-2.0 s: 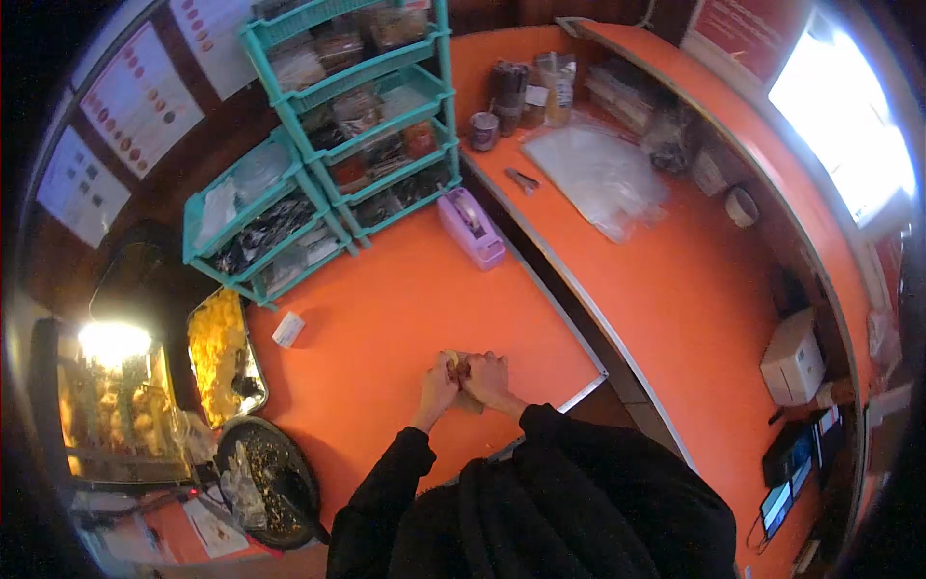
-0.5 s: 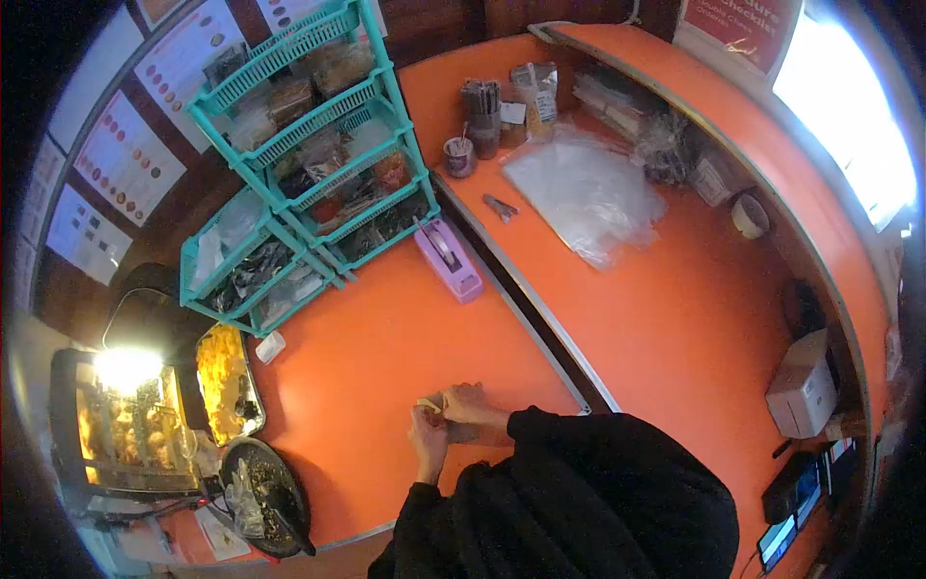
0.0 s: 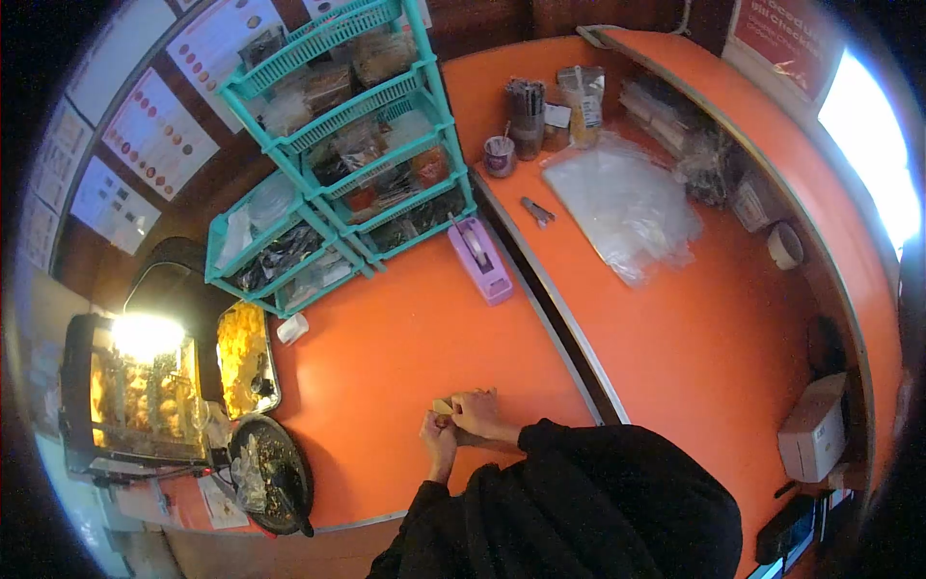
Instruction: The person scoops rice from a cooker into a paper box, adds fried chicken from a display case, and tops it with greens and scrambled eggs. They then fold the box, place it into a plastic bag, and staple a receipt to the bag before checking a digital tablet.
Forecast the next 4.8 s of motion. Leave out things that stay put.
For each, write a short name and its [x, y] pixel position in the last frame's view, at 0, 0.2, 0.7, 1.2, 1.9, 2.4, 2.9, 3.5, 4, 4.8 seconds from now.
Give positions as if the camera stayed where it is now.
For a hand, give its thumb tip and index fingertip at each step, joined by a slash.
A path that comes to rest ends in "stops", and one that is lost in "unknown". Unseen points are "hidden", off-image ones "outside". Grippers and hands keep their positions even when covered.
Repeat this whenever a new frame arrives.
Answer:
clear plastic carrier bag: hidden hidden hidden hidden [641, 242] [691, 287] [603, 414] [597, 339] [719, 380] [557, 368]
folded clear plastic bag: hidden hidden hidden hidden hidden [683, 275] [588, 368] [557, 465] [623, 157] hidden
left hand: [450, 419]/[442, 422] [450, 420]/[443, 425] [453, 420]/[445, 425] [461, 423]/[454, 419] [612, 324]/[621, 300] [661, 274]/[655, 260] [584, 337]/[604, 350] [529, 505]/[554, 465] [643, 209]/[615, 164] [448, 425]/[482, 402]
right hand: [455, 413]/[459, 410] [457, 415]/[460, 411] [454, 412]/[456, 403] [630, 269]/[632, 266] [649, 243]/[652, 245] [720, 311]/[725, 320] [647, 395]/[656, 392] [672, 250]/[665, 254] [802, 369]/[790, 378] [698, 281]/[678, 269]

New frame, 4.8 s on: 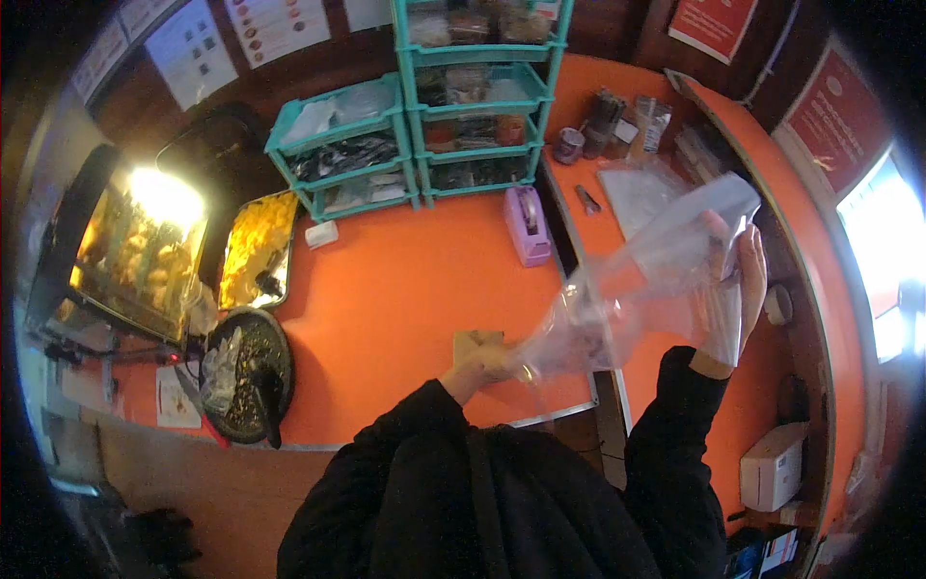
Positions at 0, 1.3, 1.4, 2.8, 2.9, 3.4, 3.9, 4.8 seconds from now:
clear plastic carrier bag: [637, 282] [447, 361] [437, 360] [433, 339] [435, 341] [391, 346] [424, 336] [419, 348]
left hand: [508, 331]/[532, 325] [399, 376]/[403, 367] [398, 376]/[402, 367] [411, 403]/[394, 408] [414, 403]/[398, 404] [351, 327]/[349, 323] [400, 328]/[388, 303] [399, 347]/[407, 340]
right hand: [747, 231]/[736, 222] [556, 262]/[567, 253] [535, 274]/[551, 258] [448, 273]/[453, 258] [447, 272]/[452, 258] [396, 388]/[409, 397] [424, 311]/[436, 318] [474, 376]/[450, 328]

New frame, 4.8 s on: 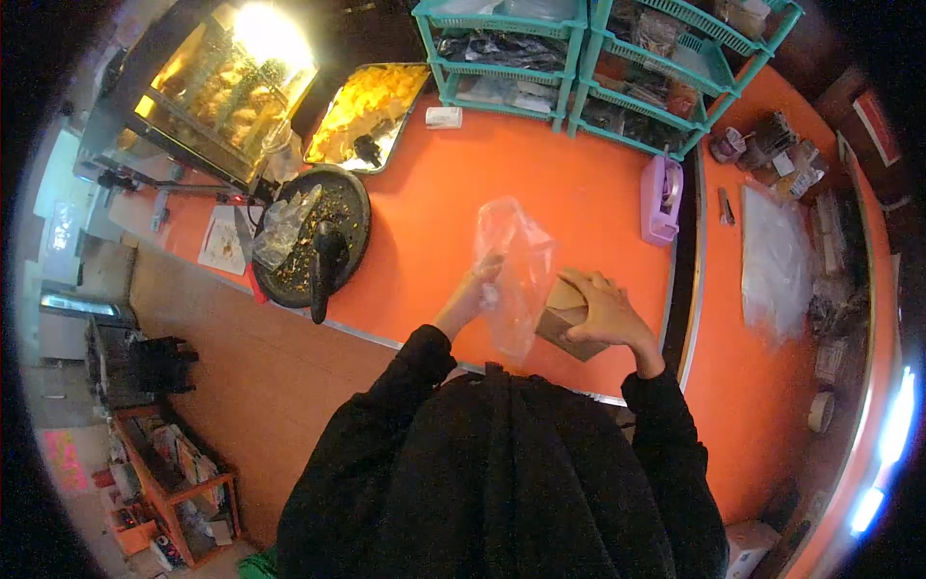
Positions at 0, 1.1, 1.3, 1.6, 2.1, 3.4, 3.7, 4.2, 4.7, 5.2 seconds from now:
brown paper food box: [573, 316] [534, 270] stops
clear plastic carrier bag: [512, 275] [543, 252] [546, 229] [521, 161] [493, 157] [504, 166] [494, 184] [534, 240] [539, 234] [512, 265]
thin disposable plastic glove: outside outside outside outside [455, 0] outside outside [516, 251] hidden hidden
left hand: [494, 267]/[503, 261] [464, 248]/[454, 187] [489, 216]/[488, 153] [483, 197]/[508, 161] [446, 196]/[471, 179] [458, 211]/[475, 182] [437, 198]/[431, 158] [480, 224]/[473, 170] [529, 275]/[514, 222] [543, 280]/[541, 270]
right hand: [567, 335]/[564, 273] [600, 216]/[607, 219] [642, 208]/[655, 206] outside outside outside [479, 22]/[484, 12] [607, 229]/[613, 225] [548, 252]/[544, 229] [538, 305]/[533, 280]

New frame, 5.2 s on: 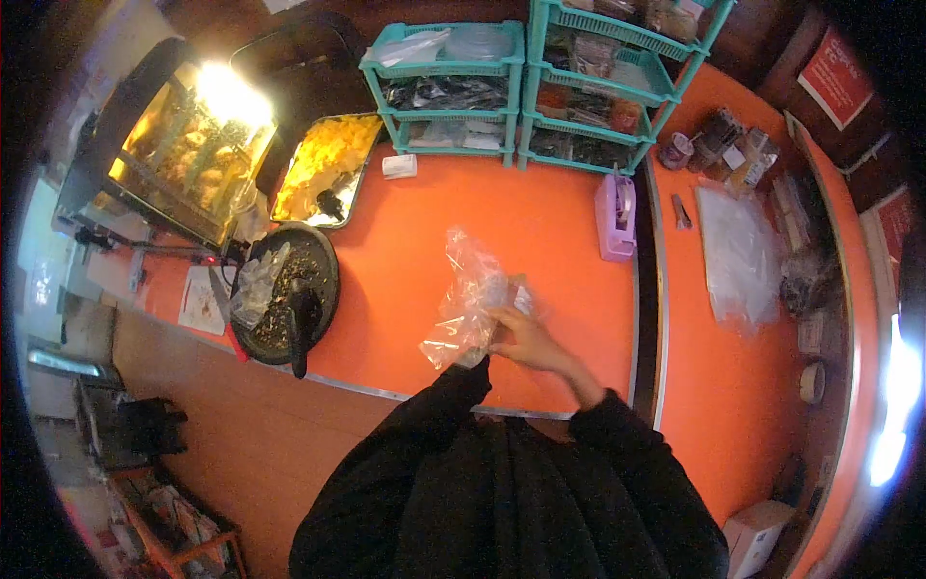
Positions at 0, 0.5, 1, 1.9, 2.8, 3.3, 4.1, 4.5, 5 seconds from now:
clear plastic carrier bag: [475, 304] [526, 272] [574, 325] [546, 305] [546, 311] [546, 312] [546, 314] [536, 309] [536, 299]
thin white cable tie: hidden hidden hidden hidden hidden hidden [689, 135] [660, 179] hidden
left hand: [506, 314]/[504, 304] [544, 272]/[550, 268] [566, 317]/[566, 308] [561, 331]/[558, 329] [562, 329]/[558, 328] [562, 332]/[558, 331] [564, 326]/[562, 324] [558, 320]/[557, 317] [543, 318]/[543, 315]
right hand: [503, 339]/[496, 316] [555, 289]/[554, 283] [574, 278]/[573, 267] [680, 144]/[682, 144] [692, 129]/[692, 127] [696, 130]/[700, 123] [693, 133]/[695, 135] [659, 183]/[664, 187] [547, 330]/[556, 331]

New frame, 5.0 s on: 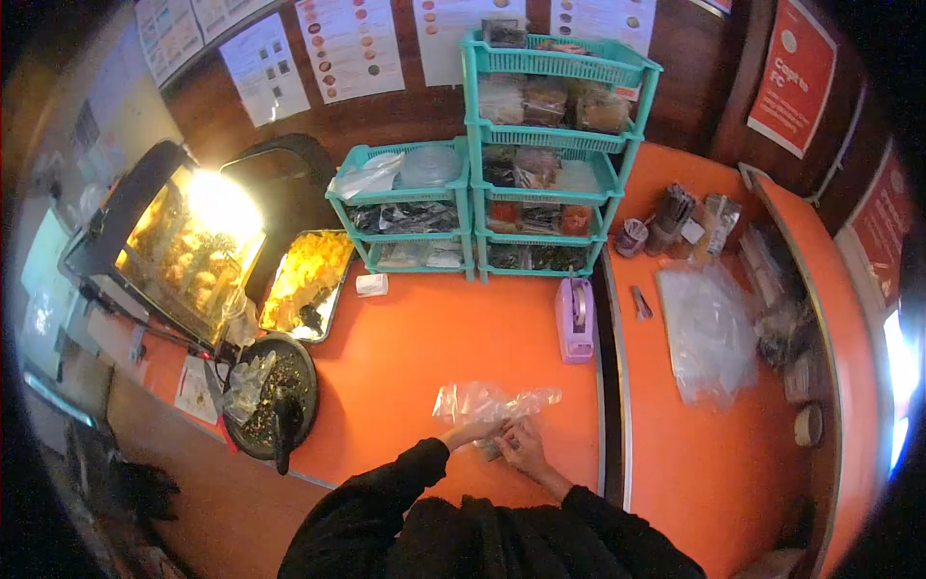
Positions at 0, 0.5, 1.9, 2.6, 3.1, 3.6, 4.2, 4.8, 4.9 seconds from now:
clear plastic carrier bag: [492, 411] [494, 413] [495, 431] [494, 448] [487, 456] [481, 445] [483, 423] [491, 410] [489, 413]
thin white cable tie: hidden hidden [559, 430] [600, 407] [520, 414] [513, 415] [490, 433] stops
left hand: [501, 427]/[503, 423] [503, 432]/[505, 431] [509, 448]/[509, 427] [492, 455]/[495, 440] [498, 446]/[505, 434] [501, 439]/[507, 427] [487, 415]/[491, 411] [498, 413]/[501, 415] [499, 413]/[501, 413]
right hand: [499, 440]/[508, 441] [495, 452]/[501, 444] [569, 424]/[569, 422] [624, 426]/[643, 422] [522, 418]/[529, 412] [505, 421]/[513, 418] [502, 439]/[505, 429] [491, 437]/[492, 428] [497, 432]/[499, 427]

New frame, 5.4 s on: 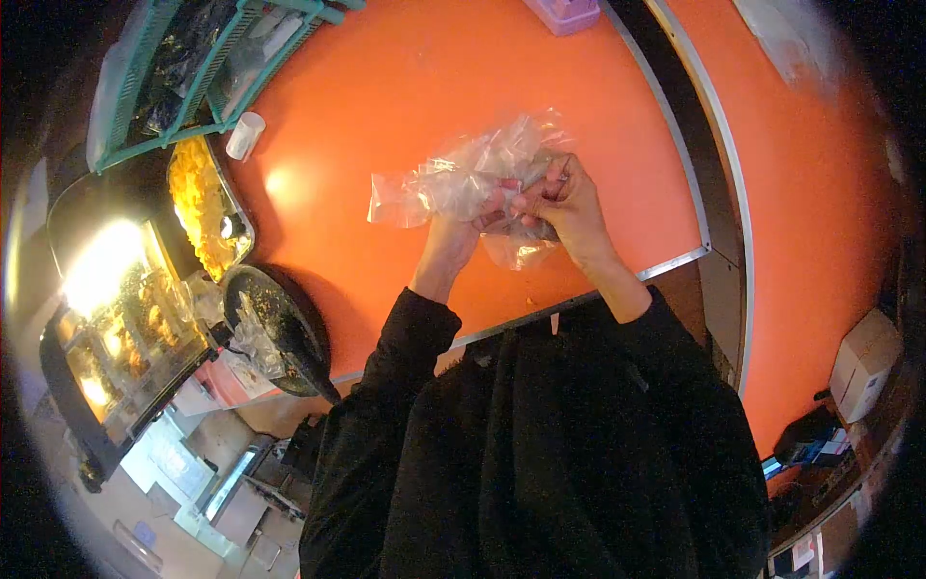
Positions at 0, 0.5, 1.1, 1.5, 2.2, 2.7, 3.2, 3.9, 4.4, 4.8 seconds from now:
clear plastic carrier bag: [485, 184] [492, 194] [510, 188] [526, 196] [526, 196] [536, 197] [533, 186] [524, 223] [522, 228] [533, 227]
white paper receipt: [245, 135] [245, 135] [245, 135] [246, 130] [486, 294] [421, 236] [377, 236] [387, 273] [384, 277] [376, 282]
small metal stapler: outside outside outside outside outside outside outside [369, 182] [371, 205] [358, 215]
left hand: [494, 191]/[493, 179] [489, 208]/[491, 197] [441, 191]/[428, 160] [239, 137]/[234, 140] [393, 284]/[357, 260] [385, 224]/[342, 192] [342, 226]/[301, 209] [330, 250]/[295, 232] [323, 264]/[306, 229] [325, 265]/[302, 234]
right hand: [518, 196]/[552, 178] [533, 193]/[530, 174] [540, 166]/[543, 151] [708, 227]/[710, 221] [479, 349]/[464, 244] [449, 242]/[402, 161] outside [364, 229]/[369, 179] [365, 240]/[367, 198] [347, 248]/[345, 205]

